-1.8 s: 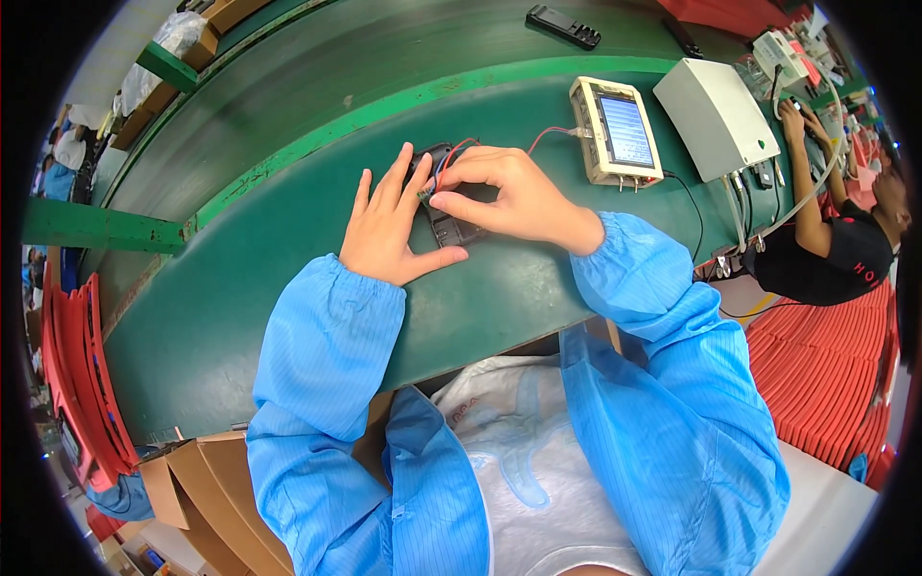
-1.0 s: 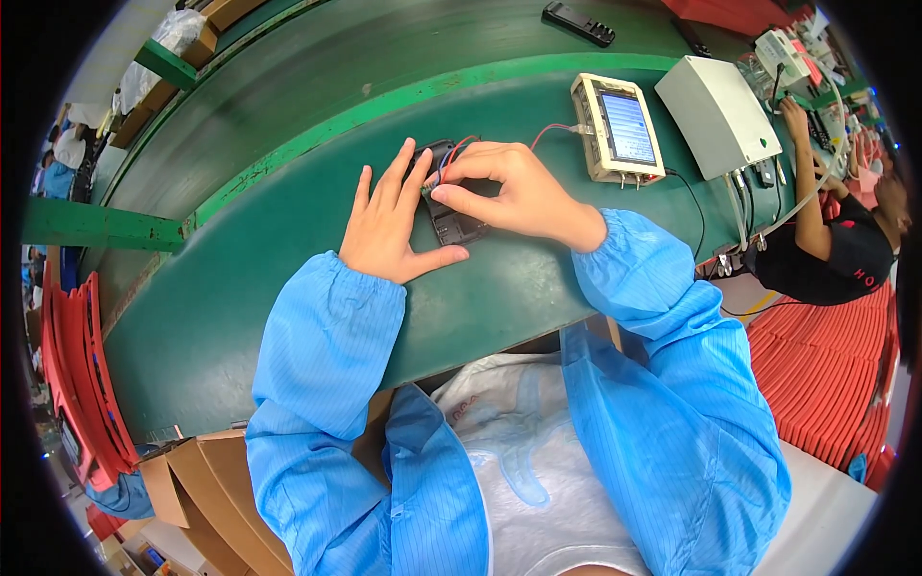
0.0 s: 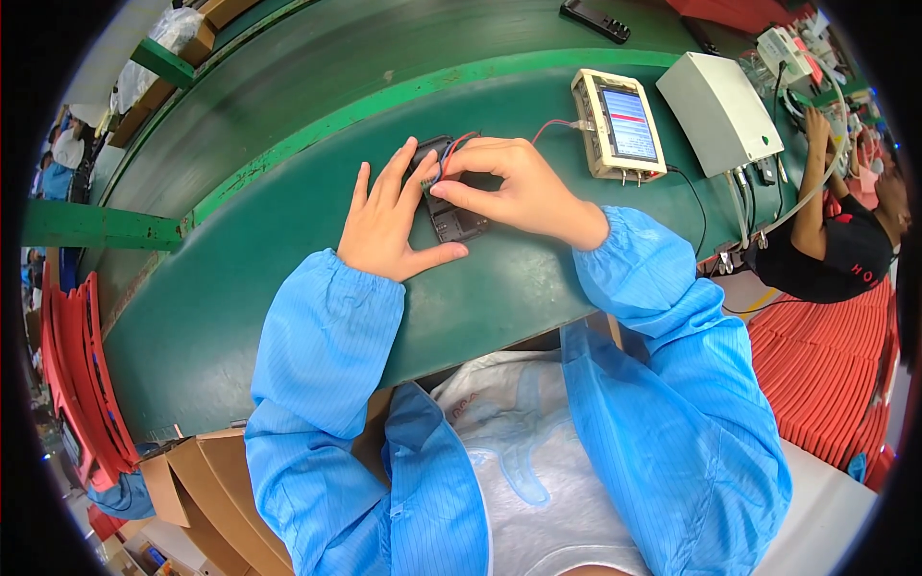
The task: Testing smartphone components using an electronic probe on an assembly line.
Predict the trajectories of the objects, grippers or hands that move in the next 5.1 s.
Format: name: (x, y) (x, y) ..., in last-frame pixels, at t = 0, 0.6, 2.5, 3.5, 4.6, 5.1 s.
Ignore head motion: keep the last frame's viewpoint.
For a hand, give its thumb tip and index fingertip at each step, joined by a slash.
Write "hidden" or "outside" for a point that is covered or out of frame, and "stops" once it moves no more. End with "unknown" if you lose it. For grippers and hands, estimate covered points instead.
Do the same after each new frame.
test probe with red and blue wires: (431, 183) (430, 183) (431, 185) (431, 184) (431, 184) (440, 158)
right hand: (441, 196)/(436, 179) (443, 197)/(442, 180) (441, 197)/(436, 181) (441, 197)/(438, 180) (441, 197)/(436, 180) (446, 178)/(445, 162)

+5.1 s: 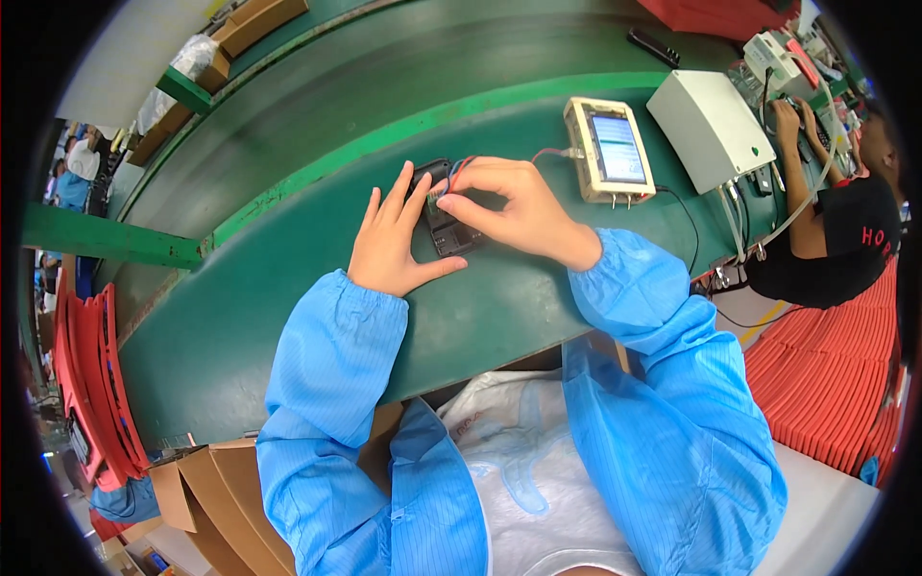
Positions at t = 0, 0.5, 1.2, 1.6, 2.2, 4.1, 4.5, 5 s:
test probe with red and blue wires: (439, 190) (443, 190) (448, 182) (462, 161) (477, 155) (495, 152) (456, 181) (470, 178)
black handheld device: (447, 210) (428, 75) (477, 54) stops
black handheld device: hidden hidden hidden hidden hidden (471, 192) (451, 205) (451, 205)
black handheld device: hidden hidden hidden hidden hidden hidden (363, 225) (373, 241)
left hand: (457, 265)/(427, 176) (441, 93)/(419, 73) (370, 418)/(343, 406) (372, 421)/(359, 413) (365, 425)/(334, 423) (480, 224)/(467, 169) (411, 290)/(395, 247) (420, 269)/(414, 219)
right hand: (445, 209)/(444, 194) (446, 204)/(447, 197) (452, 186)/(451, 184) (465, 162)/(462, 164) (480, 156)/(479, 158) (507, 130)/(486, 144) (461, 185)/(461, 193) (468, 172)/(469, 179)

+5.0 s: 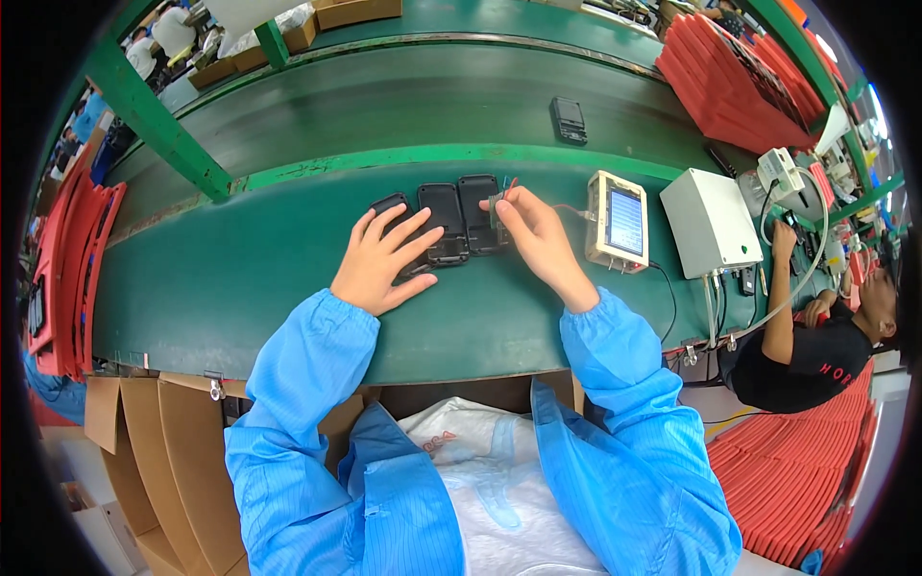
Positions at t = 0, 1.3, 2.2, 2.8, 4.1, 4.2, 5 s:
test probe with red and blue wires: (497, 210) (478, 210) (481, 224) (472, 218) stops
left hand: (427, 276)/(438, 230) (427, 283)/(424, 239) (204, 369)/(183, 362) (250, 418)/(229, 405) (245, 408)/(223, 394) (239, 428)/(214, 414) (249, 458)/(223, 445)
right hand: (498, 205)/(496, 211) (477, 223)/(474, 214) (491, 239)/(490, 227) (502, 323)/(501, 317) (519, 310)/(518, 303) (517, 308)/(516, 299) (477, 231)/(484, 211)

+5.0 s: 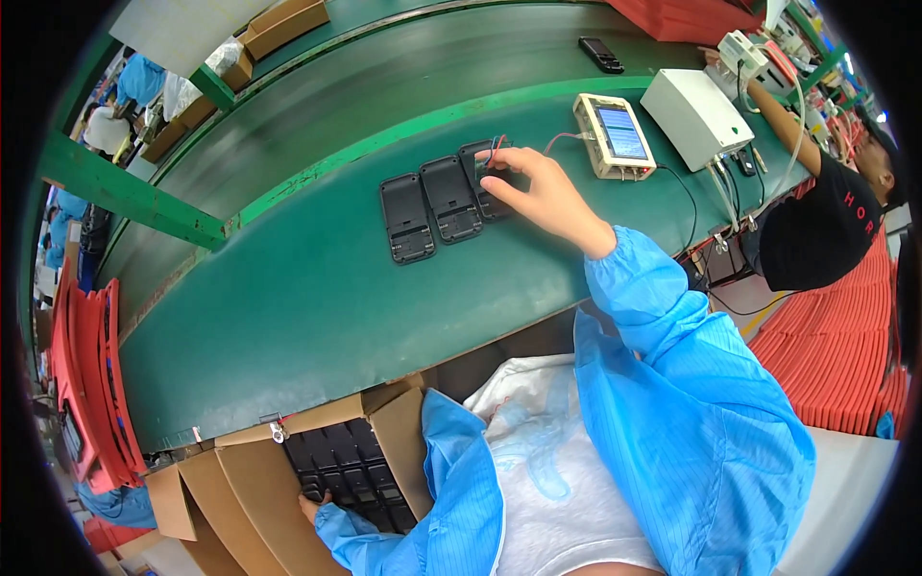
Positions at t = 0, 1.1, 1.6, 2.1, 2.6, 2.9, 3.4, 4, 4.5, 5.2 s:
test probe with red and blue wires: (484, 167) (473, 197) (474, 206) (493, 180) (497, 179) (494, 180) (496, 178) (489, 172) (485, 162) (495, 162)
black handheld device: hidden (364, 232) (418, 202) stops
black handheld device: hidden (352, 248) (341, 261) (376, 238) (377, 239) (376, 239) (374, 238) (378, 240) (381, 231) (383, 232)
black handheld device: hidden (340, 262) (304, 289) (338, 251) (337, 252) (336, 252) (335, 253) (339, 255) (347, 259) (348, 260)
left hand: (328, 493)/(298, 490) (366, 255)/(335, 222) (373, 327)/(341, 260) (405, 295)/(398, 236) (404, 294)/(397, 237) unknown
right hand: (487, 182)/(486, 163) (478, 210)/(474, 207) (479, 219)/(482, 217) (496, 189)/(485, 183) (498, 188)/(489, 178) (498, 192)/(491, 179) (509, 189)/(503, 173) (532, 176)/(526, 159) (496, 172)/(488, 154) (493, 172)/(495, 161)

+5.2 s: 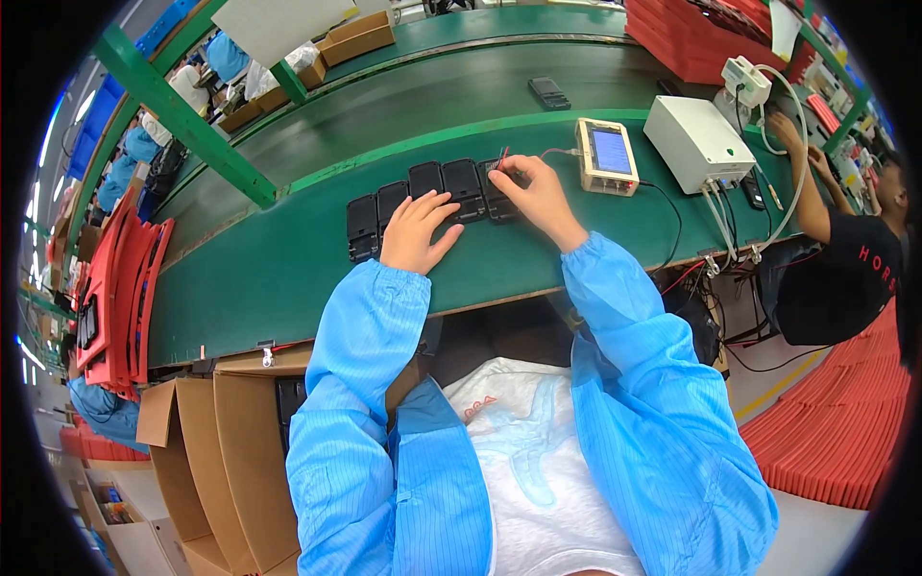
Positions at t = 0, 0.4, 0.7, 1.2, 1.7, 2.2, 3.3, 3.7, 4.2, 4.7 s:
left hand: (457, 229)/(453, 206) (452, 226)/(450, 215) (447, 224)/(448, 217) (446, 222)/(449, 214) (447, 223)/(448, 216) (445, 223)/(448, 215) (424, 244)/(428, 236) (345, 283)/(340, 269) (347, 376)/(297, 363) (385, 455)/(359, 426)
right hand: (492, 177)/(498, 170) (493, 177)/(495, 162) (498, 174)/(499, 161) (499, 175)/(498, 163) (498, 172)/(499, 166) (496, 173)/(498, 168) (520, 176)/(520, 168) (529, 186)/(526, 181) (505, 184)/(504, 173) (496, 189)/(496, 179)

